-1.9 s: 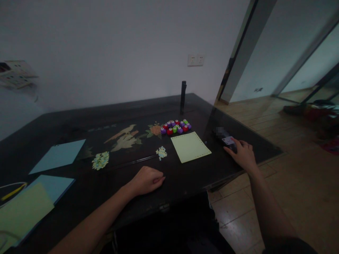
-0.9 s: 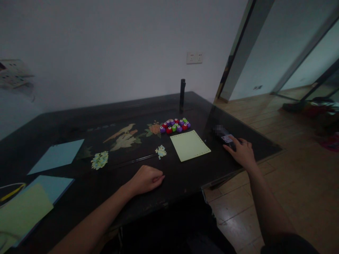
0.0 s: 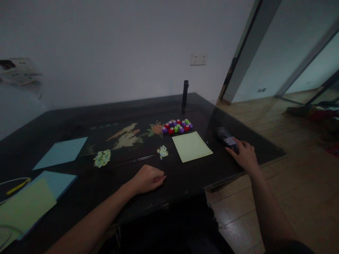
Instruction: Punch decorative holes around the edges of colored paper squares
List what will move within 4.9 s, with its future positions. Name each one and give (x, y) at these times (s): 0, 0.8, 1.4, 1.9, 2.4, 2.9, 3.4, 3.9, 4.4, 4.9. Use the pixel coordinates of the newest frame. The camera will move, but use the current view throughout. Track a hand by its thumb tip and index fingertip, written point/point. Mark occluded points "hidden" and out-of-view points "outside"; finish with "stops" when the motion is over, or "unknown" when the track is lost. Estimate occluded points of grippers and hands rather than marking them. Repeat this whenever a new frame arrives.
left hand: (164, 177)/(156, 183) (166, 180)/(162, 183) (192, 155)/(193, 147) stops
right hand: (227, 148)/(234, 139) (231, 142)/(231, 136) (194, 127)/(194, 128) (191, 130)/(191, 131) (188, 133)/(190, 133) (188, 133)/(190, 133) (188, 133)/(190, 132) (190, 133)/(190, 132) stops

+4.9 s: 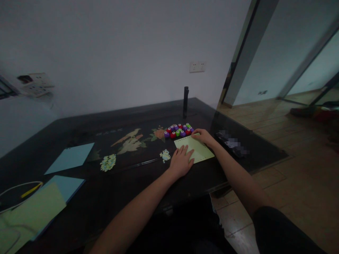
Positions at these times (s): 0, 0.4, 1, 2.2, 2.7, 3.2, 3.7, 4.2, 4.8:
green paper square with punched edges: (195, 150) (195, 148) (195, 148) (195, 149) (195, 147) (164, 133) (158, 136) stops
right hand: (192, 136)/(192, 136) (194, 138)/(192, 133) (195, 143)/(194, 141) (192, 139)/(192, 139) (194, 142)/(193, 139) (169, 129)/(170, 125) (167, 133)/(168, 127) (166, 136)/(167, 128) (167, 137)/(167, 130)

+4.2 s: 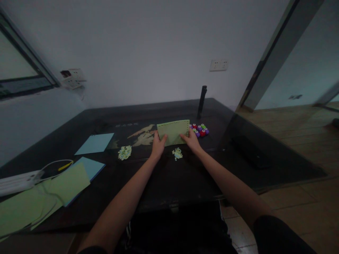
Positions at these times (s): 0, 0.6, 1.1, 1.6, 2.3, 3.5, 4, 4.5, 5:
green paper square with punched edges: (173, 133) (173, 132) (171, 132) (165, 132) (153, 164) (155, 165) stops
left hand: (166, 134)/(162, 128) (165, 135)/(162, 127) (164, 135)/(162, 129) (156, 136)/(154, 128) (143, 164)/(141, 154) (141, 165)/(140, 161) (140, 162)/(137, 157) (181, 132)/(183, 128) (191, 129)/(190, 125)
right hand: (180, 134)/(181, 126) (181, 136)/(181, 129) (181, 138)/(180, 130) (176, 143)/(174, 133) (169, 174)/(168, 158) (170, 181)/(166, 173) (179, 175)/(173, 165) (200, 126)/(199, 122) (192, 128)/(190, 125)

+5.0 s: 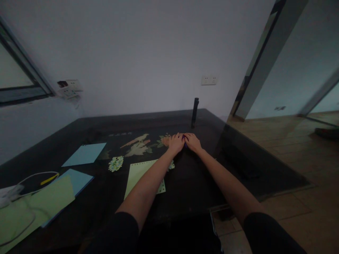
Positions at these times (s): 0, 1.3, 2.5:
bunch of colorful mini hole punches: (184, 138) (145, 147) (152, 147)
left hand: (184, 139)/(183, 135) (145, 146)/(146, 140) (151, 149)/(150, 141)
right hand: (185, 138)/(183, 135) (146, 145)/(147, 140) (171, 153)/(168, 148)

